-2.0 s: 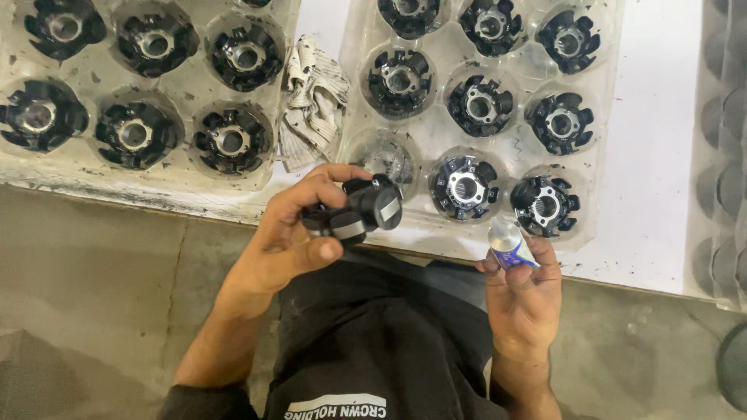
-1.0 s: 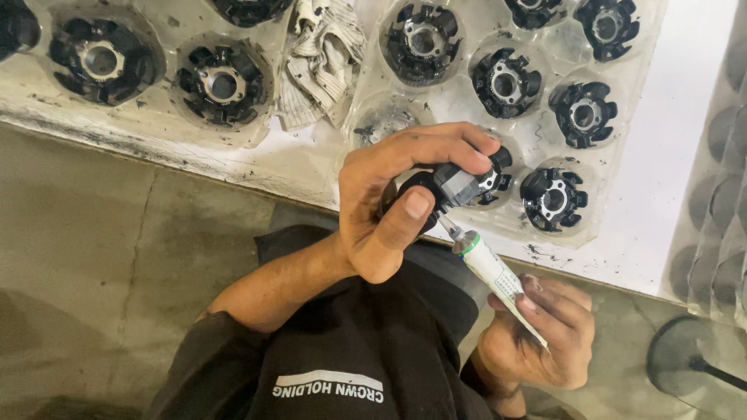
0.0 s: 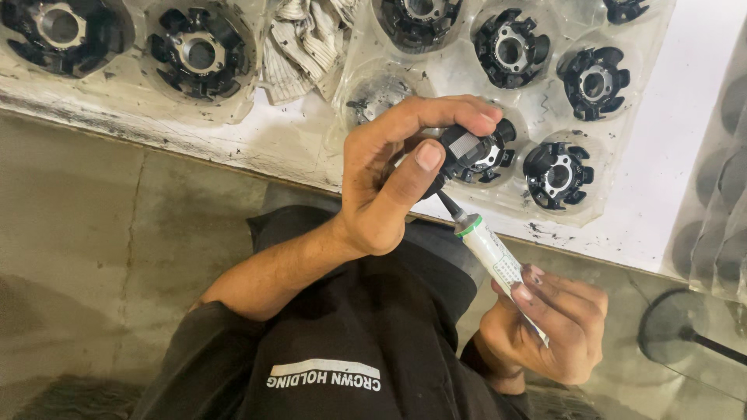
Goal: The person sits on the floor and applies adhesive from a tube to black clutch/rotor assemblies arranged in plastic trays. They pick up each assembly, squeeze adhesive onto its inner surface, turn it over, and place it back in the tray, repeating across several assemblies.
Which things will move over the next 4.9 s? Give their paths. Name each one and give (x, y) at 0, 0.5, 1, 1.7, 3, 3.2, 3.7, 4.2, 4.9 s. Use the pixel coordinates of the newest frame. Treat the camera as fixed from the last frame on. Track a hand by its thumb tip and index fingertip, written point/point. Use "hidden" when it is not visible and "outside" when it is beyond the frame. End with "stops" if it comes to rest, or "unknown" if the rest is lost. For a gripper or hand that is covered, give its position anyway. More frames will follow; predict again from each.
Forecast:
white and blue adhesive tube: (493, 254) (491, 256) (495, 251) (496, 250) (560, 242) (558, 218) (515, 225) (475, 268) (467, 262)
black rotor assembly with metal hub: (441, 157) (437, 150) (414, 153) (417, 158) (381, 110) stops
black rotor assembly with metal hub: (201, 54) (201, 54) (201, 54) (201, 54) (201, 54) (202, 52) (269, 145) (388, 191) (403, 188)
left hand: (432, 152)/(471, 135) (427, 144)/(464, 131) (359, 122)/(412, 111) (372, 126)/(419, 121) (262, 53)/(282, 40) (216, 77)/(191, 63) (267, 205)/(249, 76) (353, 201)/(401, 151) (385, 187)/(427, 161)
right hand: (511, 262)/(522, 293) (511, 262)/(520, 293) (509, 262)/(528, 287) (502, 261)/(529, 286) (582, 268)/(589, 250) (579, 246)/(572, 231) (524, 257)/(541, 238) (497, 286)/(521, 300) (486, 272)/(504, 298)

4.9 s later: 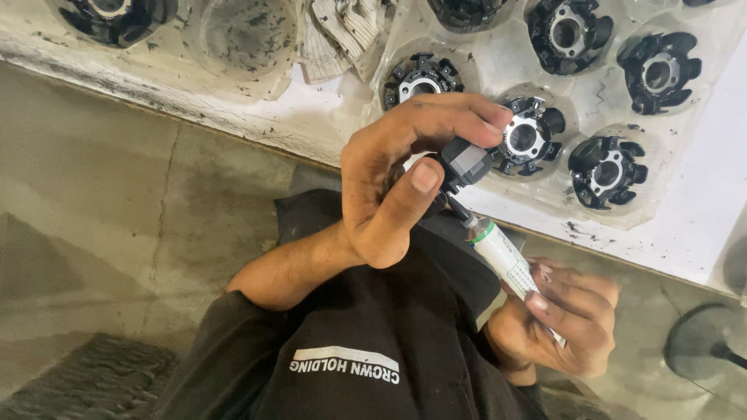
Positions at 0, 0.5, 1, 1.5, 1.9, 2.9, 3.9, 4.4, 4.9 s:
white and blue adhesive tube: (503, 257) (501, 255) (515, 247) (514, 246) (533, 253) (582, 234) (529, 261) (522, 260) (521, 260)
black rotor assembly with metal hub: (449, 173) (437, 154) (437, 156) (436, 152) (387, 117) (261, 27) stops
black rotor assembly with metal hub: (467, 9) (467, 9) (467, 9) (467, 9) (467, 9) (480, 4) (482, 167) (487, 162) (482, 150)
left hand: (432, 170)/(478, 145) (409, 147)/(453, 127) (386, 124)/(438, 122) (384, 116)/(437, 112) (311, 81)/(375, 79) (496, 28)/outside (484, 182)/(523, 130) (488, 170)/(516, 141) (478, 154)/(507, 127)
right hand: (524, 269)/(541, 297) (515, 272)/(538, 296) (521, 262)/(555, 294) (518, 263)/(551, 289) (541, 267)/(583, 288) (598, 258)/(603, 242) (532, 275)/(567, 301) (538, 265)/(555, 300) (534, 266)/(555, 298)

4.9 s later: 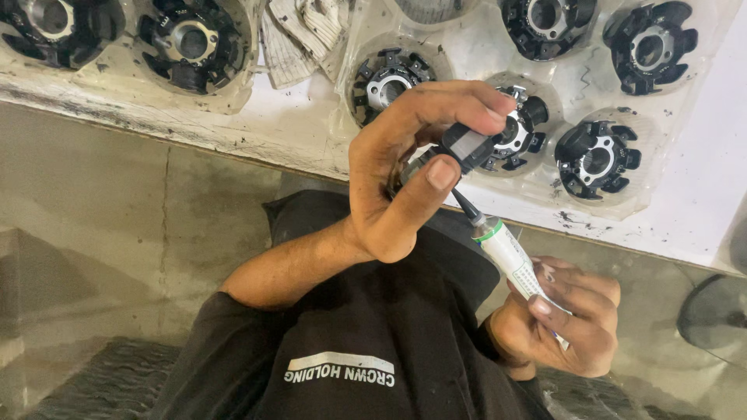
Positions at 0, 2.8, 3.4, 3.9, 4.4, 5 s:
white and blue adhesive tube: (508, 257) (532, 216) (524, 263) (528, 279) (517, 263) (517, 263)
black rotor assembly with metal hub: (447, 155) (451, 3) stops
black rotor assembly with metal hub: hidden outside (451, 117) (485, 206) (481, 185) (479, 171)
left hand: (441, 162)/(473, 128) outside (405, 130)/(465, 23) (482, 207)/(520, 167) (477, 181)/(512, 155) (472, 170)/(504, 146)
right hand: (522, 263)/(544, 296) (545, 237)/(569, 224) (527, 277)/(576, 304) (558, 293)/(572, 329) (543, 272)/(546, 316) (538, 272)/(543, 319)

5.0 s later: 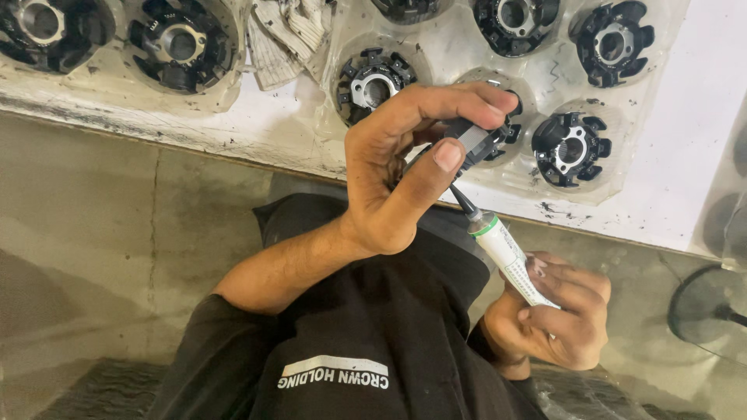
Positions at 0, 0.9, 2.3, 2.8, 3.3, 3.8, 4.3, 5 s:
white and blue adhesive tube: (502, 250) (515, 249) (550, 251) (625, 267) (637, 256) (541, 253) (523, 247) (510, 246)
black rotor assembly with metal hub: (455, 148) (432, 158) hidden hidden outside outside hidden hidden
black rotor assembly with metal hub: (512, 15) (512, 15) (512, 15) (512, 15) (537, 26) (467, 99) (472, 164) (470, 149)
left hand: (449, 149)/(478, 126) (385, 120)/(437, 115) unknown
right hand: (522, 257)/(529, 302) (524, 251)/(547, 305) (556, 276)/(586, 304) (629, 293)/(635, 309) (630, 288)/(635, 283) (546, 265)/(577, 297) (530, 254)/(564, 297) (504, 269)/(540, 305)

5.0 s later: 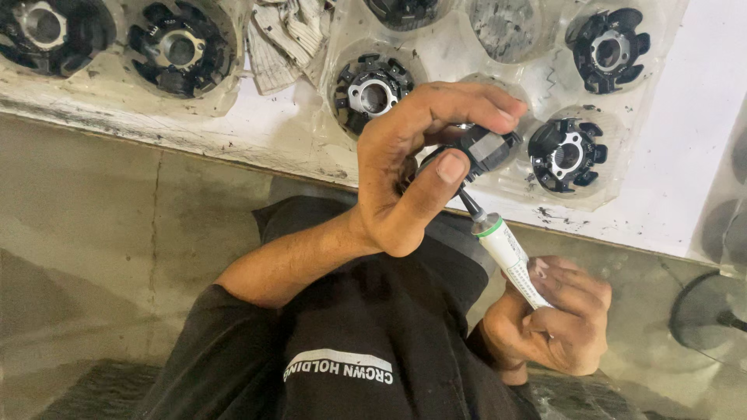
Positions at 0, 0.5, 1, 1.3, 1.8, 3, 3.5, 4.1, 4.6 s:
white and blue adhesive tube: (505, 252) (506, 250) (531, 250) (515, 244) (514, 244) (631, 267) (629, 255) (523, 251) (513, 259)
black rotor assembly with metal hub: (461, 157) (456, 145) (435, 148) (434, 151) (434, 148) (510, 25) stops
black rotor assembly with metal hub: (488, 125) (488, 125) (488, 125) (488, 125) (488, 125) (498, 136) (481, 188) (488, 147) (476, 184)
left hand: (454, 161)/(487, 128) (446, 148)/(475, 118) (387, 121)/(432, 114) (392, 121)/(437, 119) (393, 113)/(440, 117) (520, 128)/(501, 100) (483, 247)/(491, 175) (459, 146)/(517, 105) (490, 201)/(519, 159)
right hand: (500, 275)/(535, 311) (530, 261)/(532, 310) (527, 255)/(554, 309) (527, 250)/(535, 307) (529, 246)/(533, 302) (635, 285)/(643, 307) (620, 284)/(626, 288) (539, 256)/(570, 299) (535, 260)/(548, 315)

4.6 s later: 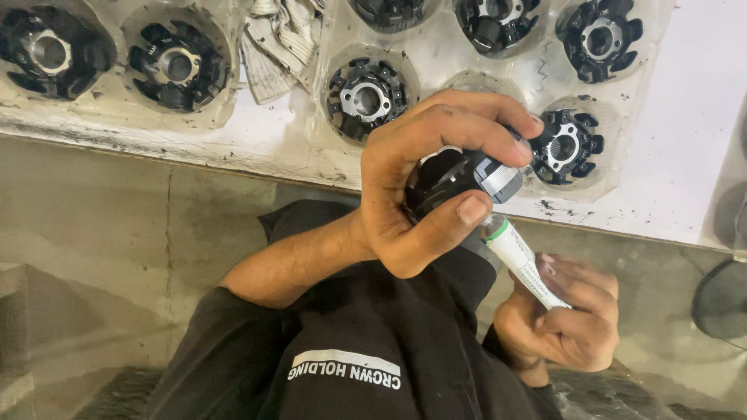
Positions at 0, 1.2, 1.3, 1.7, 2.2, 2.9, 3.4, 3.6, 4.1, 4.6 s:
white and blue adhesive tube: (514, 253) (534, 257) (530, 256) (525, 254) (520, 253) (611, 252) (588, 218) (569, 211) (514, 240) (495, 249)
black rotor assembly with metal hub: (467, 181) (439, 156) (440, 157) (437, 159) (444, 158) (485, 131) (444, 124) stops
black rotor assembly with metal hub: (49, 52) (49, 52) (49, 52) (49, 52) (49, 52) (49, 52) (73, 65) (79, 68) (384, 89) (428, 172)
left hand: (477, 198)/(504, 155) (384, 131)/(434, 122) (385, 131)/(434, 124) (385, 127)/(433, 130) (392, 123)/(445, 126) (475, 103)/(490, 80) unknown
right hand: (536, 253)/(551, 308) (547, 256)/(559, 313) (545, 256)/(554, 313) (539, 255)/(550, 311) (530, 250)/(545, 311) (609, 271)/(639, 309) (593, 238)/(607, 257) (568, 230)/(591, 250) (517, 253)/(569, 280) (507, 245)/(537, 297)

